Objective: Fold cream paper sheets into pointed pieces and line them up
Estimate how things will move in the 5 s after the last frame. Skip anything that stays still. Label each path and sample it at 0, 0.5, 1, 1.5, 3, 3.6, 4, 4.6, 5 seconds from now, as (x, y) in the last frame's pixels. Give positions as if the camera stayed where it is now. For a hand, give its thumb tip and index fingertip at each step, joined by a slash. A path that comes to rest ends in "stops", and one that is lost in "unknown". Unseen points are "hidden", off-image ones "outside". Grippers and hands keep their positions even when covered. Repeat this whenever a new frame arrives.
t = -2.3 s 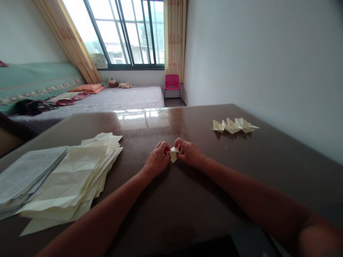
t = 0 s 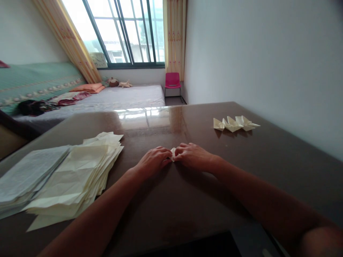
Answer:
left hand: (171, 159)/(175, 159) (172, 158)/(175, 158) (172, 152)/(171, 155) (173, 151)/(172, 152) (172, 152)/(172, 149) (172, 156)/(172, 157) (172, 150)/(171, 151) (172, 149)/(173, 149) (173, 155)/(175, 154)
right hand: (179, 161)/(174, 162) (181, 157)/(178, 156) (177, 151)/(179, 152) (176, 151)/(180, 149) (179, 151)/(177, 150) (182, 154)/(179, 155) (180, 149)/(178, 150) (178, 148)/(177, 148) (181, 155)/(177, 154)

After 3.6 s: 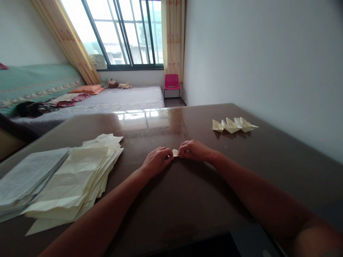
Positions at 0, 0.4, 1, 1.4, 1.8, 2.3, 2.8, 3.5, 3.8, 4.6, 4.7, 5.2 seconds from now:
folded cream paper boat: (175, 153) (175, 152) (175, 153) (175, 153) (173, 151) (177, 147) (174, 148) (174, 143) (174, 150) stops
left hand: (172, 158)/(172, 159) (172, 152)/(171, 153) (172, 151)/(173, 151) (173, 157)/(174, 156) (170, 157)/(169, 150) (173, 153)/(171, 146) (170, 151)/(170, 152) (171, 153)/(178, 146) (173, 150)/(171, 148) (171, 150)/(173, 143) stops
right hand: (182, 156)/(179, 157) (180, 151)/(178, 152) (178, 150)/(177, 149) (180, 157)/(177, 155) (180, 153)/(177, 149) (177, 154)/(177, 147) (176, 150)/(179, 150) (176, 147)/(175, 147) (174, 149)/(175, 150) (176, 143)/(178, 147) (177, 143)/(178, 145) (175, 145)/(170, 139)

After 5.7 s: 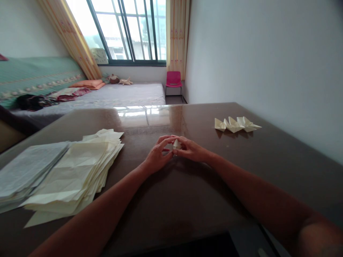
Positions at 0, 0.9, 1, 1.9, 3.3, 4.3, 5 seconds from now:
left hand: (175, 153)/(178, 141) (174, 152)/(174, 140) (174, 151)/(174, 141) (168, 142)/(168, 142) (171, 152)/(170, 151) (171, 150)/(169, 154) (165, 158)/(160, 151)
right hand: (175, 152)/(169, 140) (177, 149)/(173, 143) (178, 145)/(175, 142) (179, 143)/(180, 143) (177, 153)/(176, 152) (175, 151)/(176, 151) (186, 152)/(185, 145)

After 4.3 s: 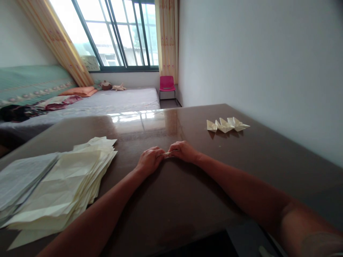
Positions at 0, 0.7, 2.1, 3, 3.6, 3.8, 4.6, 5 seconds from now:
folded cream paper boat: (167, 154) (168, 154) (169, 142) (242, 120) (245, 123) stops
cream paper sheet: (62, 181) (62, 181) (62, 181) (62, 181) (62, 181) (62, 181) (134, 160) (163, 151)
left hand: (165, 155)/(164, 159) (159, 162)/(155, 156) (161, 150)/(160, 145) (160, 152)/(160, 149) (158, 157)/(164, 156) (122, 158)/(123, 149) unknown
right hand: (170, 155)/(170, 155) (180, 155)/(179, 149) (177, 143)/(176, 142) (251, 121)/(249, 119) (170, 164)/(165, 162) (171, 163)/(167, 163) (172, 162)/(168, 163) (178, 146)/(175, 142)

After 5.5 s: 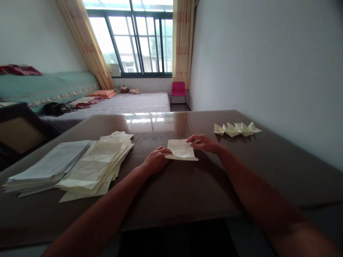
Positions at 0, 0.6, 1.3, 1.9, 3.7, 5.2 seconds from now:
cream paper sheet: (181, 150) (179, 150) (179, 152) (177, 150) (178, 153) (174, 152)
left hand: (170, 159)/(174, 158) (169, 149)/(167, 138) (172, 152)/(175, 147) (181, 162)/(185, 155) (172, 159)/(173, 161) (179, 165)/(181, 154)
right hand: (192, 147)/(188, 144) (186, 147)/(186, 138) (186, 147)/(186, 145) (186, 148)/(183, 147) (185, 153)/(187, 157) (178, 153)/(174, 146)

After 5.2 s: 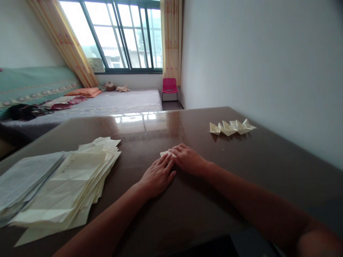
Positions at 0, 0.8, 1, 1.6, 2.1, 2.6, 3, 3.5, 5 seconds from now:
left hand: (175, 173)/(177, 160) (168, 172)/(170, 160) (166, 169)/(166, 159) (168, 170)/(171, 160) (169, 164)/(167, 151) (167, 164)/(168, 150) (170, 166)/(174, 165) (163, 167)/(172, 168) (164, 169)/(175, 163)
right hand: (173, 160)/(168, 152) (169, 182)/(168, 157) (172, 179)/(174, 152) (172, 179)/(171, 153) (181, 149)/(178, 140) (182, 152)/(177, 148) (183, 163)/(176, 161) (179, 163)/(180, 166) (185, 171)/(184, 170)

